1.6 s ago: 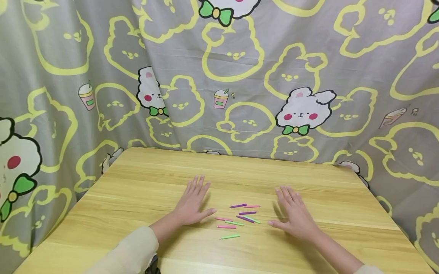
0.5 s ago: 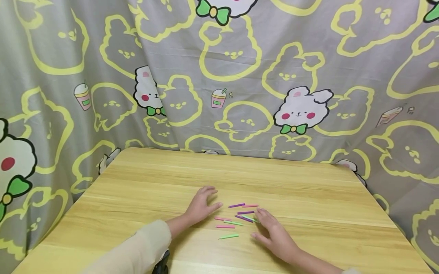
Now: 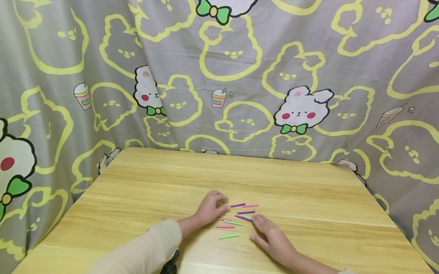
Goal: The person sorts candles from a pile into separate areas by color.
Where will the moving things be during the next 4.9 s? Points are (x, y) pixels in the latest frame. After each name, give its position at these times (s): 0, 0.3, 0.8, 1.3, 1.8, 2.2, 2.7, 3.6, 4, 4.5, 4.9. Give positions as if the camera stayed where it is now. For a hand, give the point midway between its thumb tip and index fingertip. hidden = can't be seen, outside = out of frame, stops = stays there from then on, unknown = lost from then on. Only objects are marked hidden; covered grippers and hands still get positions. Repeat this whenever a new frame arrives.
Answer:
purple candle: (237, 205) (237, 205) (237, 206) (238, 206) (236, 206) (234, 207) (230, 205) (220, 199) (213, 197) (204, 194) (200, 192)
left hand: (230, 206) (232, 208) (232, 210) (231, 209) (230, 210) (227, 210) (224, 208) (213, 203) (206, 201) (198, 197) (194, 195)

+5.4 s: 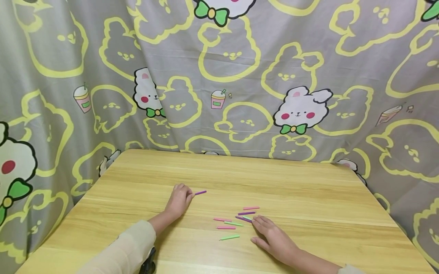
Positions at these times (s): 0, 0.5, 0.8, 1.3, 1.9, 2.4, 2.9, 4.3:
left hand: (192, 197) (193, 195) (197, 192) (206, 192) (219, 198) (230, 204) (238, 208) (241, 212)

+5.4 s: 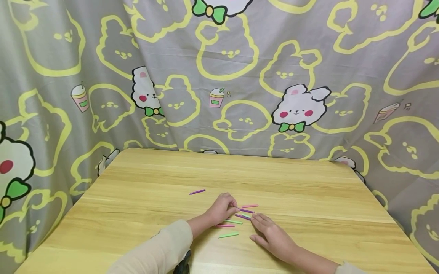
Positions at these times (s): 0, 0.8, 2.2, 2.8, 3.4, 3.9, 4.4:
purple candle: (246, 211) (245, 209) (233, 200) (223, 199) (214, 199) (206, 196) (200, 196)
left hand: (238, 212) (238, 211) (225, 203) (216, 203) (207, 204) (199, 201) (193, 201)

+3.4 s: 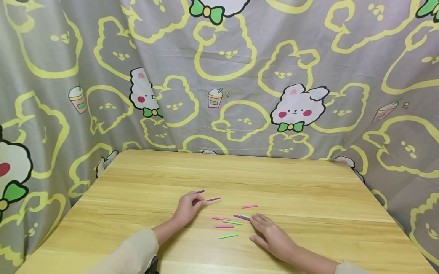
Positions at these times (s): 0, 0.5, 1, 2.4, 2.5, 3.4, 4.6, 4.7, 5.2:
purple candle: (213, 199) (205, 196) (199, 197) stops
left hand: (206, 204) (197, 202) (192, 202) (191, 202) (191, 202) (196, 198) (225, 209) (227, 209) (234, 211)

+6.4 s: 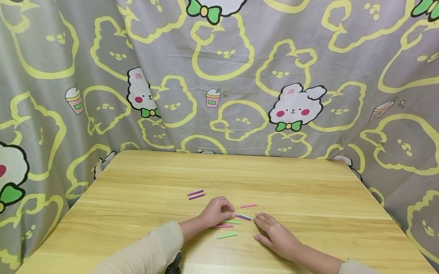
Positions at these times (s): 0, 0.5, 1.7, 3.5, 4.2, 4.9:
purple candle: (242, 217) (243, 217) (242, 217) (226, 204) (214, 200) (203, 200)
left hand: (235, 216) (236, 217) (235, 217) (219, 206) (207, 203) (195, 204)

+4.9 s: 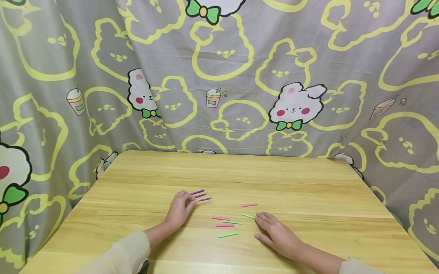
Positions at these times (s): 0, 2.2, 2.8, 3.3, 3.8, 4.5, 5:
left hand: (196, 203) (196, 201) (208, 214) (213, 220) (214, 222) stops

